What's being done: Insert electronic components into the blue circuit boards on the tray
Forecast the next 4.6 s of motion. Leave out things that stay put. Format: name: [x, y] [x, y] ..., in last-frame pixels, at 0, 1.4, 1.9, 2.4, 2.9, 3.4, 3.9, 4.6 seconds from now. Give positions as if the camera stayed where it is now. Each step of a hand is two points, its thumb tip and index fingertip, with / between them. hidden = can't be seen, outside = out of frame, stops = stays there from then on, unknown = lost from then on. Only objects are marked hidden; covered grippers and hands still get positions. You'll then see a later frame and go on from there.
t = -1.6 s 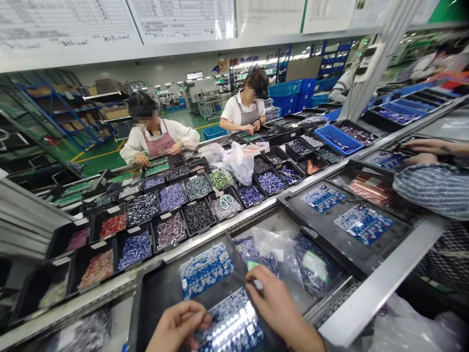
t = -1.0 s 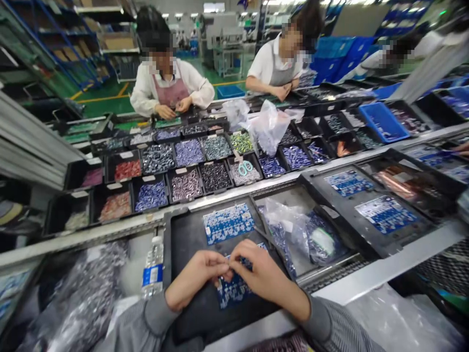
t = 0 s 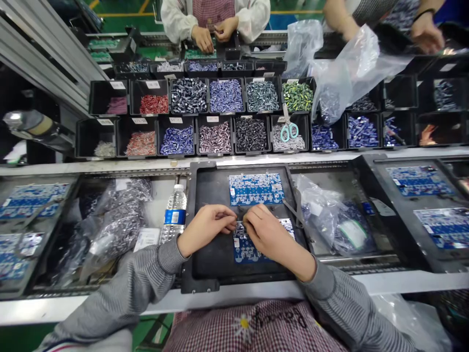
bunch of small red components: hidden hidden hidden [159, 85] [257, 226] [236, 230] [243, 248] hidden
left hand: [237, 219]/[238, 221] [158, 94]/[159, 88] unknown
right hand: [247, 223]/[243, 229] [252, 172]/[243, 166] [291, 186]/[281, 180] [298, 203]/[293, 191] [266, 236]/[261, 232] [260, 253]/[250, 253] [254, 261]/[247, 265] [257, 262]/[249, 265]

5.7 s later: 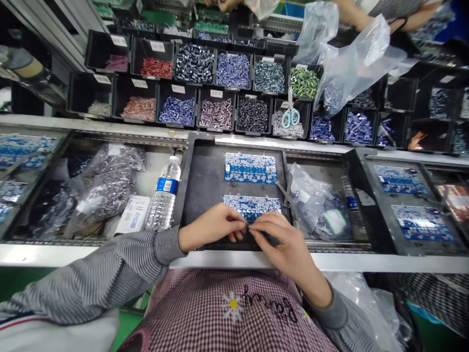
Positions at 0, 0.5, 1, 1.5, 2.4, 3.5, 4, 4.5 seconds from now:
left hand: [245, 226]/[249, 231] [250, 222]/[248, 226] [263, 228]/[266, 231] [261, 225]/[264, 224] [271, 211]/[273, 211] [237, 191]/[240, 192] [235, 189]/[236, 192] [232, 191]/[234, 192]
right hand: [256, 232]/[248, 232] [260, 230]/[250, 233] [271, 230]/[264, 228] [275, 229]/[267, 230] [289, 200]/[283, 200] [240, 172]/[235, 177] [238, 174]/[235, 179] [237, 174]/[235, 180]

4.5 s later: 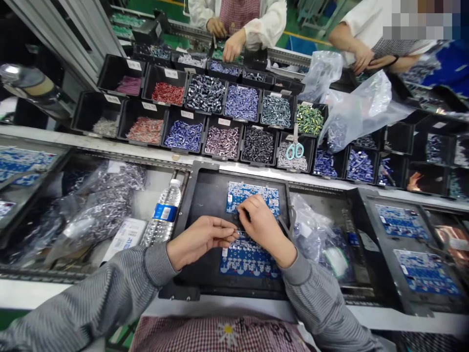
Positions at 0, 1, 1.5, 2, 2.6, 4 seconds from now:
left hand: [236, 232]/[237, 231] [240, 226]/[241, 231] [248, 235]/[249, 230] [251, 228]/[249, 233] [261, 235]/[266, 230] [192, 116]/[188, 110]
right hand: [241, 209]/[238, 215] [243, 223]/[238, 222] [259, 212]/[256, 217] [258, 214]/[252, 217] [273, 212]/[269, 216] [286, 193]/[280, 189]

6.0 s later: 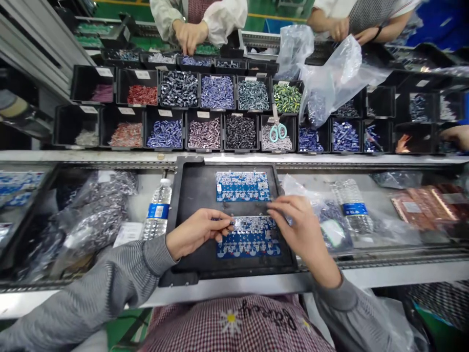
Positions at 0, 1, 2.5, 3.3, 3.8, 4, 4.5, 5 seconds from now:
bunch of blue capacitors: [226, 224] [215, 245] [225, 246] [239, 244] [238, 240] [237, 237] [215, 213] [217, 206]
left hand: [235, 223]/[235, 225] [228, 248]/[230, 247] [239, 248]/[238, 253] [259, 256]/[260, 250] [257, 250]/[249, 251] [250, 242]/[255, 239] [226, 209]/[227, 216] [222, 206]/[224, 207]
right hand: [270, 214]/[265, 205] [239, 257]/[229, 259] [254, 253]/[250, 258] [277, 253]/[269, 255] [275, 254]/[262, 250] [272, 252]/[258, 244] [232, 192]/[230, 196] [230, 194]/[229, 199]

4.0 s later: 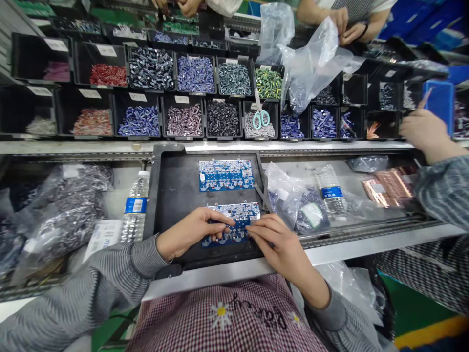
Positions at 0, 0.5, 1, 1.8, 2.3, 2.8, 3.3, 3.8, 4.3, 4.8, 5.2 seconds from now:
bunch of blue capacitors: [219, 225] [197, 202] [198, 195] [203, 193] [208, 190] hidden hidden hidden hidden hidden hidden
bunch of brown capacitors: hidden hidden hidden hidden hidden hidden [182, 108] [231, 163] [236, 164] [228, 162] [228, 163]
left hand: [233, 228]/[238, 225] [207, 197]/[209, 204] [203, 195]/[206, 196] [209, 188]/[212, 201] [212, 193]/[214, 200] [178, 121]/[187, 113] [182, 104]/[186, 103] [233, 158]/[236, 159] [241, 163]/[243, 169] [234, 161]/[232, 165] [231, 164]/[235, 165]
right hand: [254, 236]/[241, 230] [214, 181]/[212, 185] [212, 183]/[212, 188] [230, 183]/[225, 187] [222, 189]/[212, 186] [238, 178]/[231, 176] [244, 181]/[239, 183] [244, 180]/[235, 180] [243, 167]/[234, 161] [244, 159]/[237, 160] [243, 159]/[237, 159]

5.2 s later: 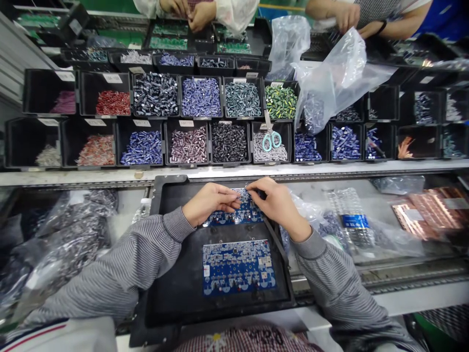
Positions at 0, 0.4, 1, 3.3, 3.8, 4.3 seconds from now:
left hand: [239, 199]/[243, 199] [244, 198]/[252, 197] [244, 197]/[248, 199] [195, 149]/[200, 149] [204, 147]/[210, 142] [259, 227]/[258, 215]
right hand: [253, 191]/[246, 192] [256, 191]/[251, 192] [257, 188]/[251, 191] [263, 251]/[258, 251] [261, 252]/[256, 252] [265, 253]/[260, 249]

